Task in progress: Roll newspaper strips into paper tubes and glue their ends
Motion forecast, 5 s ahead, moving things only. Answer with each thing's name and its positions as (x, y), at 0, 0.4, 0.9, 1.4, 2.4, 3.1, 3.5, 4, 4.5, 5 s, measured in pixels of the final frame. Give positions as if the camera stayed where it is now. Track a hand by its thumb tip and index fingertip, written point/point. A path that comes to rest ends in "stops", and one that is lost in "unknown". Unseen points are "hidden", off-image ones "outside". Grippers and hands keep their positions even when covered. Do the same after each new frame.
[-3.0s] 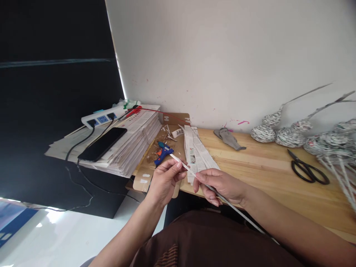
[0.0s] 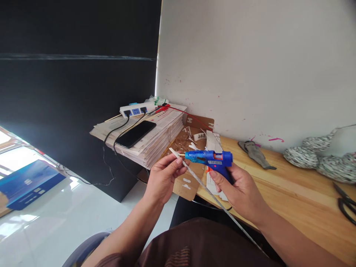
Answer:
rolled newspaper tube: (214, 199) (215, 199) (214, 199) (212, 196) (219, 198) (283, 223) (296, 234) (294, 228) outside (352, 221)
blue hot glue gun: (216, 160) (218, 159) (215, 160) (203, 151) (188, 150) stops
left hand: (181, 160)/(181, 153) (182, 160)/(180, 155) (180, 160)/(179, 155) (177, 160)/(175, 155) (187, 161)/(183, 158) (223, 171)/(217, 167) (230, 170)/(221, 167) (247, 177)/(240, 172) (257, 193)/(243, 184) (225, 177)/(219, 184)
right hand: (212, 174)/(209, 167) (212, 175)/(209, 167) (211, 174)/(207, 167) (202, 153)/(197, 157) (197, 181)/(198, 180) (250, 181)/(242, 193) (259, 193)/(246, 204) (269, 210)/(257, 213) outside/(340, 239) (329, 201)/(315, 199)

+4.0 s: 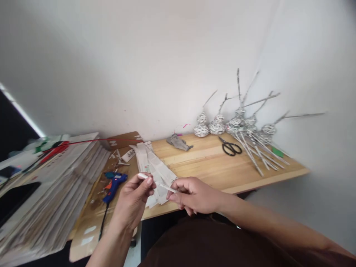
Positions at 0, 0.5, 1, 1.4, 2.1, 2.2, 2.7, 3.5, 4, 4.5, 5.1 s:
rolled newspaper tube: (186, 197) (234, 173) (226, 156) (206, 147) stops
gray cloth: (178, 142) (178, 142) (178, 142) (178, 142) (174, 147) (174, 147) (173, 148) (174, 150) (175, 148) (173, 148) (174, 143)
long newspaper strip: (146, 167) (146, 167) (146, 167) (146, 167) (146, 167) (146, 167) (146, 167) (146, 167) (146, 177) (147, 180) (147, 180)
left hand: (153, 179)/(151, 177) (171, 183)/(167, 179) (148, 187)/(148, 195) (120, 186)/(122, 202) (160, 166)/(162, 158) (169, 160)/(169, 152) (174, 154)/(174, 157) (142, 145)/(131, 144) (139, 151)/(127, 140) (166, 145)/(163, 150) (156, 141)/(156, 146)
right hand: (173, 195)/(173, 201) (225, 168)/(221, 174) (217, 151)/(214, 153) (186, 151)/(183, 147) (176, 153)/(179, 152) (177, 155)/(180, 152) (179, 153)/(177, 152) (183, 146)/(182, 145) (184, 143)/(181, 141) (183, 145)/(180, 143) unknown

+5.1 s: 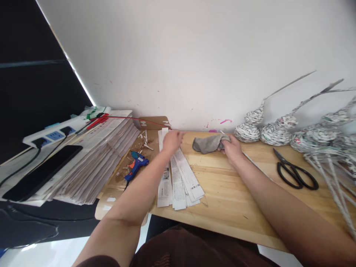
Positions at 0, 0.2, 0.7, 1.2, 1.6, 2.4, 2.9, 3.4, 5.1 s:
long newspaper strip: (165, 173) (165, 171) (166, 170) (174, 170) (190, 190) (170, 194) (181, 201) (188, 195) (181, 190)
left hand: (183, 133)/(182, 138) (164, 137)/(161, 137) (169, 144)/(164, 145) (176, 141)/(171, 136) (184, 146)/(180, 135) (132, 211)/(144, 189) (140, 172)/(148, 157) (170, 171)/(171, 152) (146, 240)/(138, 255)

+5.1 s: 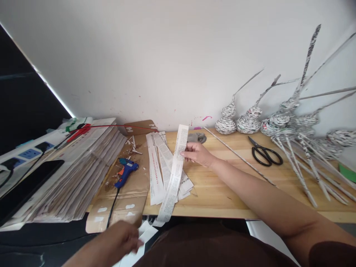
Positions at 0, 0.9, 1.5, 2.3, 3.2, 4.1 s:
gray cloth: (196, 138) (196, 138) (196, 138) (187, 132) (191, 131) (190, 129)
long newspaper strip: (172, 187) (176, 188) (179, 183) (179, 182) stops
left hand: (142, 240)/(135, 256) (184, 135)/(186, 134) (190, 142)/(192, 142) (187, 138)/(188, 140) (185, 136)/(188, 138) (189, 138)/(192, 141)
right hand: (180, 155)/(181, 155) (190, 143)/(188, 135) (191, 138)/(190, 141) (189, 129)/(190, 132) (192, 117)/(195, 125) (189, 138)/(186, 141)

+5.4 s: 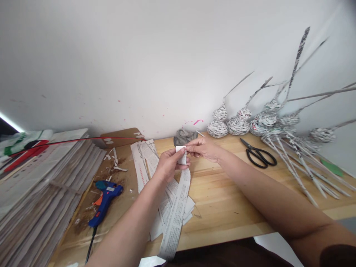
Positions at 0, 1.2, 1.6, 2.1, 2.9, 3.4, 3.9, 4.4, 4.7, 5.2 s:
right hand: (186, 149)/(182, 150) (186, 148)/(183, 149) (185, 147)/(185, 150) (187, 141)/(185, 148) (186, 147)/(185, 151) (186, 148)/(184, 150) stops

